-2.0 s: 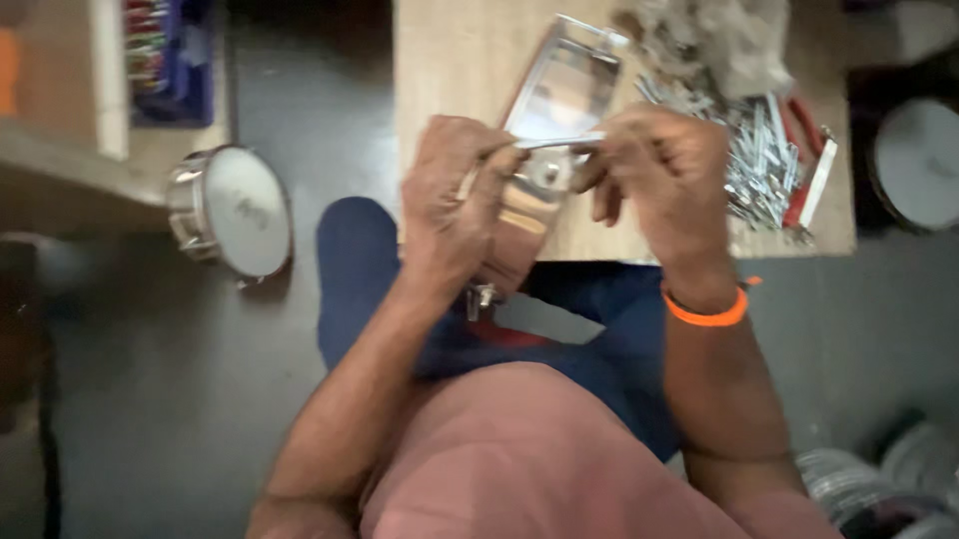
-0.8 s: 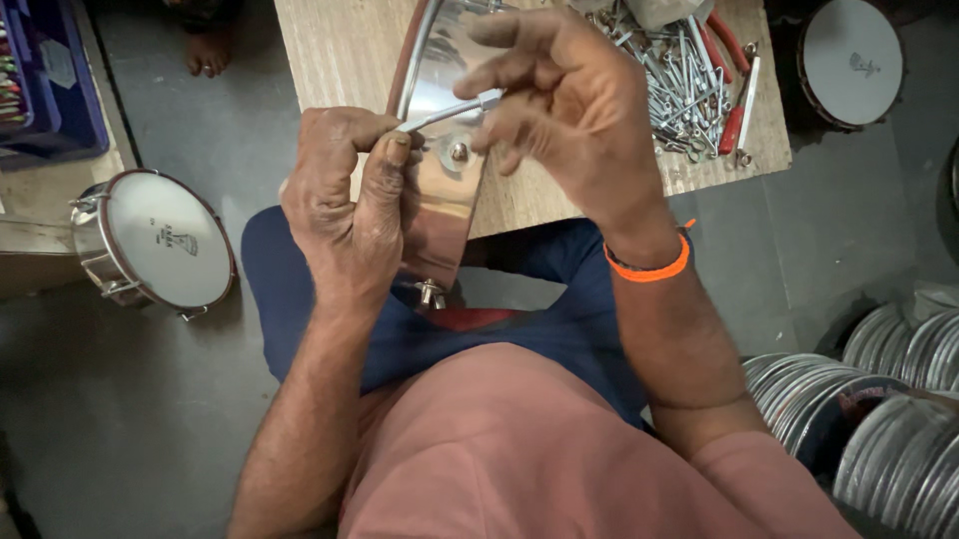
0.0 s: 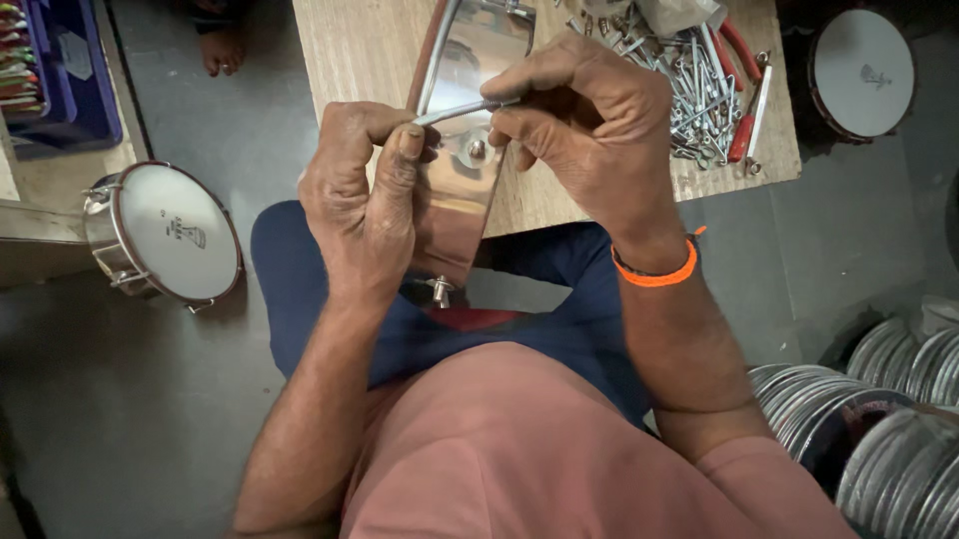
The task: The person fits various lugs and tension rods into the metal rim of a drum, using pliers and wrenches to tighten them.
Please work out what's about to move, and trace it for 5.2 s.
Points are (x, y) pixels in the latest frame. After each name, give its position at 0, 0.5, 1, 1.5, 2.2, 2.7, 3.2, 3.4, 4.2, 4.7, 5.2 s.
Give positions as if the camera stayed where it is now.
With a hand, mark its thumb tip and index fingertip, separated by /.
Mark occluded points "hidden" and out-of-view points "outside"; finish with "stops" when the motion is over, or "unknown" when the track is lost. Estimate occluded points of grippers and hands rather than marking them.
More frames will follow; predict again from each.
chrome drum with white head: (462, 150) (458, 147) (457, 147) (467, 159) (468, 154) (471, 152) (460, 139) (453, 137) (452, 141) (447, 142) (502, 126)
hooked metal tension rod: (445, 114) (424, 101) (376, 77) (423, 132) (453, 135) (454, 117) (438, 103) (422, 91) (417, 87) (427, 87) (498, 110)
small metal sleeve nut: (502, 100) hidden hidden hidden hidden hidden hidden hidden hidden hidden (567, 81)
left hand: (417, 132)/(422, 142) (391, 116)/(405, 123) (345, 107)/(350, 96) (391, 133)/(392, 121) (400, 152)/(412, 121) (417, 162)/(405, 114) (418, 160)/(390, 99) (405, 164)/(365, 99) (406, 89)/(388, 82) (408, 90)/(389, 65) (499, 122)/(459, 96)
right hand: (490, 106)/(492, 83) (565, 83)/(564, 83) (482, 201)/(495, 208) (502, 205)/(518, 217) (503, 198)/(518, 211) (503, 189)/(518, 205) (484, 186)/(492, 202) (480, 180)/(483, 188) (545, 117)/(543, 111) (492, 139)/(502, 119) (551, 101)/(567, 66)

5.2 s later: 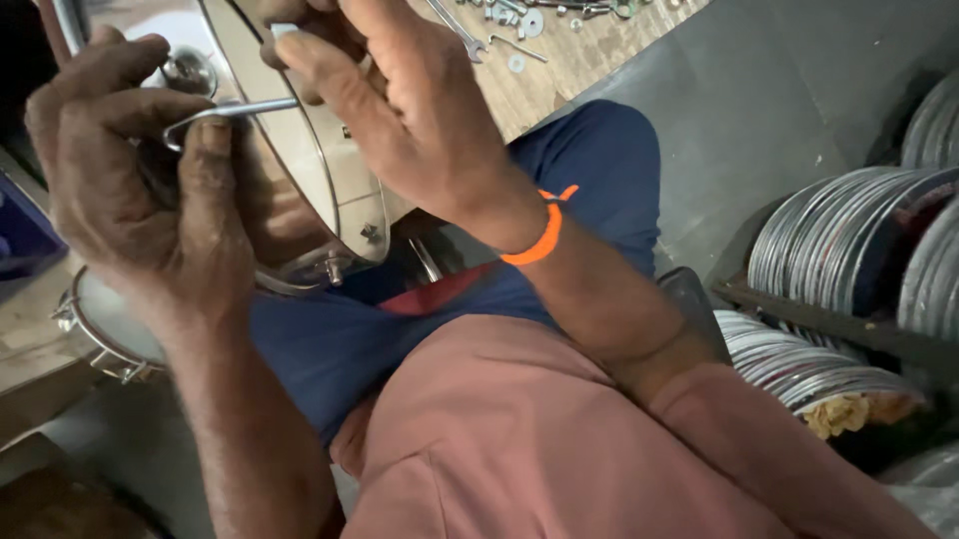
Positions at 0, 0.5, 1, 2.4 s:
chrome drum with white head: (247, 127) (249, 133) (255, 140) (184, 128)
hooked metal tension rod: (228, 111) (222, 108) (228, 106) (481, 36)
small metal sleeve nut: (285, 33) (317, 69) (297, 91) hidden
left hand: (220, 132)/(179, 114) (218, 130)/(190, 117) (230, 119)/(201, 108) (159, 205)/outside
right hand: (282, 68)/(272, 13) (335, 75)/(315, 42) (301, 106)/(294, 76) (506, 54)/(489, 42)

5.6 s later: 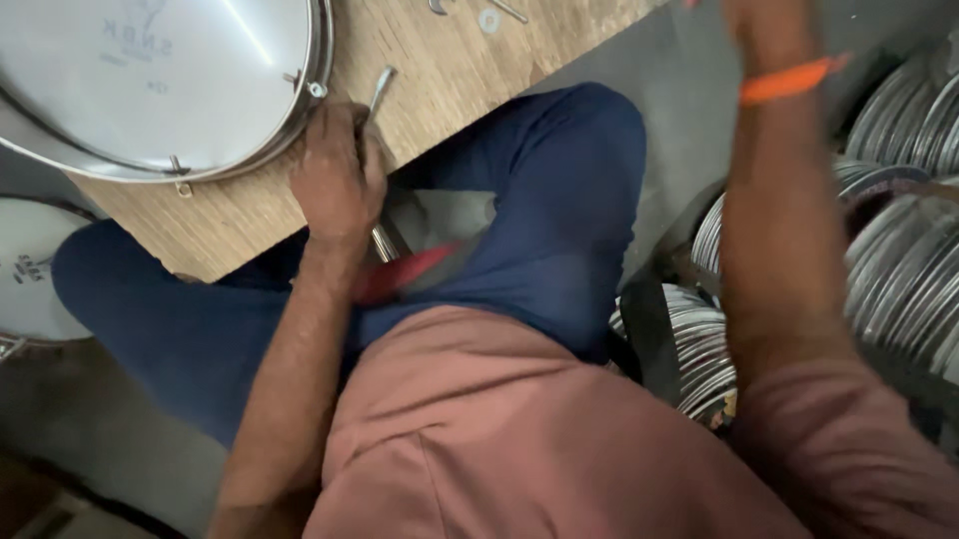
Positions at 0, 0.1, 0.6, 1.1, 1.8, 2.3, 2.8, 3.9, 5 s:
hooked metal tension rod: (378, 96) (368, 104) (386, 117) (383, 115) (391, 111) (394, 103) (391, 110) stops
red-handled pliers: hidden (622, 57) (455, 140) (462, 141) (431, 129) (503, 127) (517, 140) (463, 109) (444, 96)
left hand: (370, 128)/(364, 116) (378, 139)/(356, 122) (377, 130)/(353, 124) (378, 125)/(358, 123) (389, 129)/(370, 121) (385, 124)/(371, 121) (381, 124)/(371, 127) (384, 135)/(371, 137) (383, 138)/(369, 141)
right hand: outside (621, 31)/(611, 11) (462, 188)/(462, 153) (465, 193)/(466, 148) (462, 172)/(473, 145) (485, 178)/(493, 147) (497, 185)/(497, 157) (481, 162)/(493, 141) (474, 145)/(491, 139)

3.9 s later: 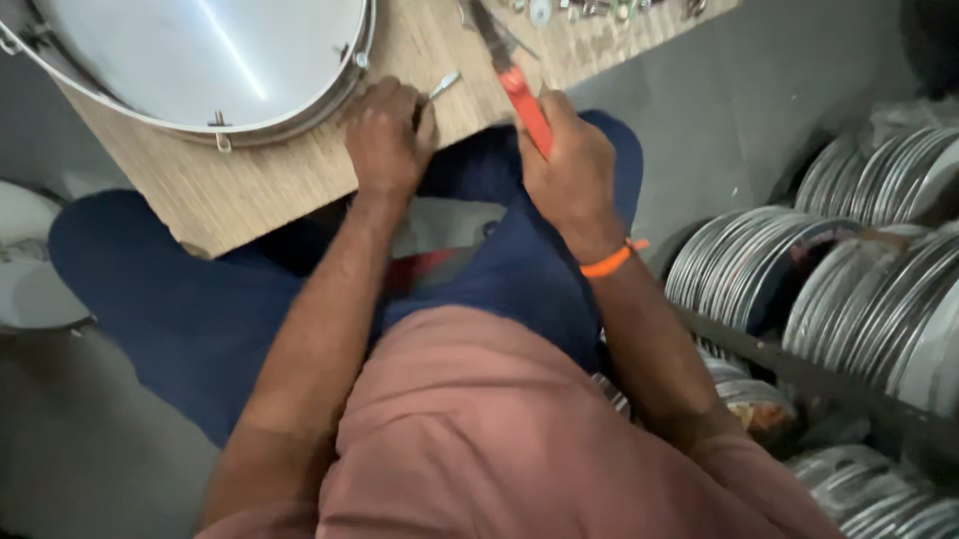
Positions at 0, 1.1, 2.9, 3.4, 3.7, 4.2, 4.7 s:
chrome drum with white head: (195, 22) (195, 22) (195, 22) (195, 22) outside outside (219, 7)
hooked metal tension rod: (439, 88) (437, 87) (353, 181) (523, 102) (536, 116) (540, 119) (495, 109)
red-handled pliers: (511, 78) (497, 68) hidden hidden hidden outside outside
left hand: (429, 103)/(418, 103) (427, 107)/(414, 108) (369, 197)/(366, 189) (402, 92)/(379, 51) (380, 76)/(353, 69) (345, 41)/(337, 49) outside
right hand: (522, 123)/(534, 107) (513, 114)/(528, 110) outside (523, 104)/(517, 104) (534, 133)/(524, 122) (524, 139)/(520, 125) (496, 135)/(489, 116)

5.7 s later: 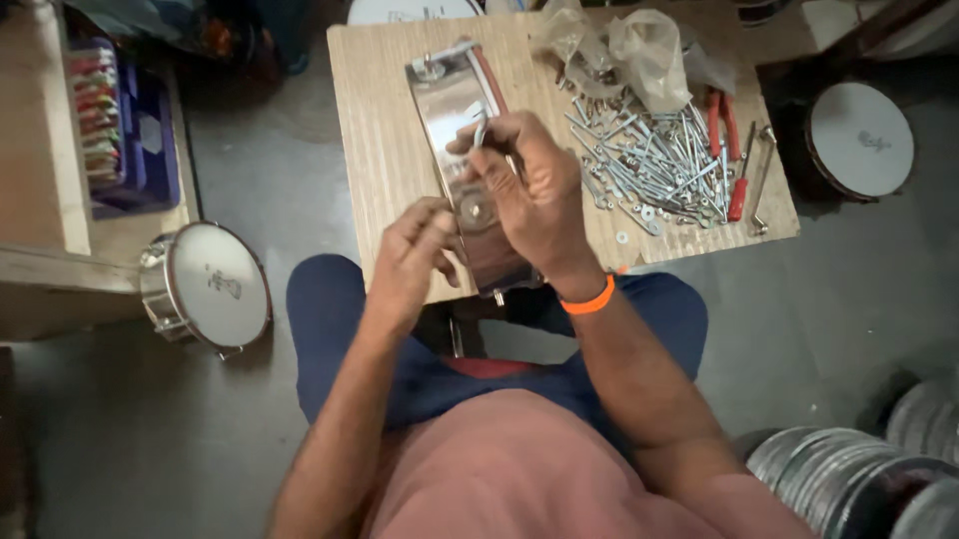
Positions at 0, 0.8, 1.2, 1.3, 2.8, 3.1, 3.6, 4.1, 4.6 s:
chrome drum with white head: (472, 165) (488, 177) (490, 184) (484, 182) (468, 141) (470, 151) (470, 143) (468, 143) (458, 141)
hooked metal tension rod: (479, 135) (611, 123) (578, 87) (598, 76) (531, 149) (533, 145) (530, 135) (544, 129) (506, 130)
small metal sleeve nut: hidden hidden hidden hidden hidden hidden (557, 124) (582, 120) hidden
left hand: (447, 209)/(462, 213) (527, 235)/(518, 187) (529, 196)/(512, 114) (523, 191)/(497, 109) (502, 159)/(502, 129) (514, 162)/(504, 145) (503, 150)/(499, 137) (505, 147)/(496, 139) (493, 152)/(481, 135)
right hand: (472, 151)/(471, 136) (602, 135)/(599, 134) (587, 103)/(587, 105) (604, 102)/(599, 98) (556, 147)/(550, 145) (562, 129)/(558, 131) (562, 124)/(563, 119) (592, 129)/(592, 135) (632, 120)/(625, 135)

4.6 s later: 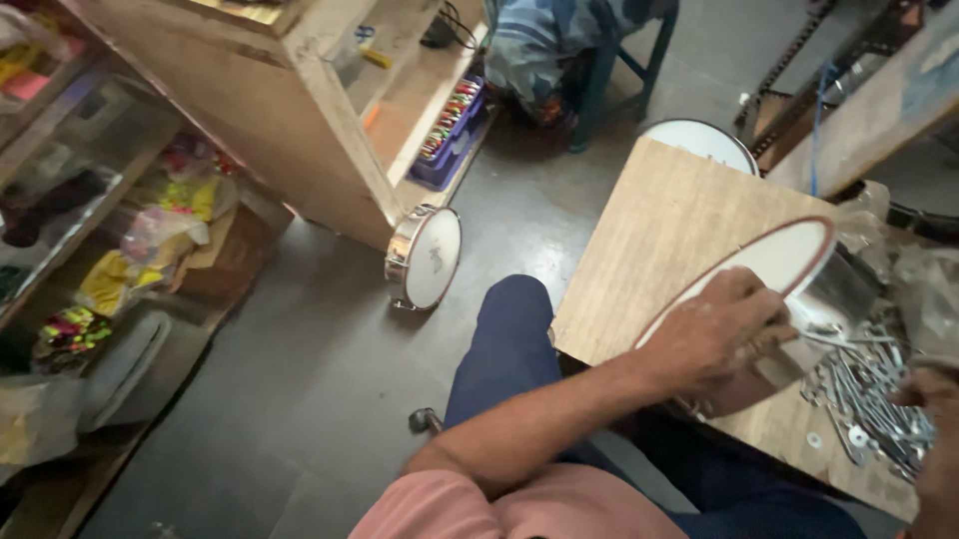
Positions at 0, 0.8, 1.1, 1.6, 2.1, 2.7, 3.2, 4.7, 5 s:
chrome drum with white head: (761, 317) (755, 301) (756, 300) (755, 295) (763, 304) (776, 313) (760, 308) stops
hooked metal tension rod: (817, 338) (767, 272) (771, 283) (779, 288) (786, 291) (794, 283) (767, 281) (785, 279) (782, 277)
left hand: (791, 347)/(783, 323) (735, 278)/(740, 266) (746, 274)/(757, 265) (749, 276)/(762, 269) (744, 288)/(766, 273) (752, 293)/(764, 267) (737, 296)/(750, 255) (747, 287)/(775, 254) (742, 288)/(771, 254)
right hand: (921, 386)/(898, 391) (810, 367)/(789, 364) (820, 365)/(786, 380) (804, 360)/(770, 372) (804, 360)/(766, 372) (797, 358)/(767, 372) (799, 374)/(778, 355) (827, 320)/(850, 308) (814, 328)/(843, 310)

